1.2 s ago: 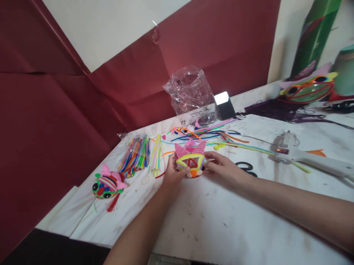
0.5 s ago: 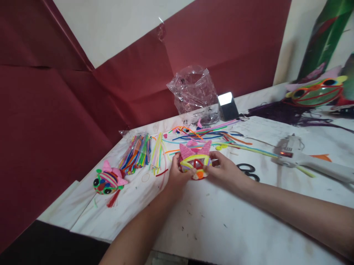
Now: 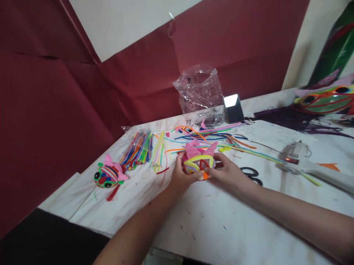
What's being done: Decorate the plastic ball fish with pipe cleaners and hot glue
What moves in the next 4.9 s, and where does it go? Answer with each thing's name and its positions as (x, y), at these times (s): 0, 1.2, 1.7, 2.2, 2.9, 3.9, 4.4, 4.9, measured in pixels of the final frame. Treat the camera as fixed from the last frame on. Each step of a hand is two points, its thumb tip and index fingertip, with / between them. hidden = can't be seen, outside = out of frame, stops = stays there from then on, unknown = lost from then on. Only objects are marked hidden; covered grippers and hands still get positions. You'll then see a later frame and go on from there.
ball fish with pink fins and yellow-orange pipe cleaner face: (199, 163) (188, 158) (188, 154) (185, 156) (192, 158) stops
white hot glue gun: (300, 163) (300, 163) (302, 161) (280, 166) (245, 173) stops
left hand: (204, 174)/(188, 152) (195, 170)/(185, 152) (193, 164)/(179, 149) (195, 165)/(175, 151) (201, 171)/(179, 151) stops
right hand: (205, 168)/(207, 158) (224, 149)/(218, 146) (307, 173)/(315, 176) unknown

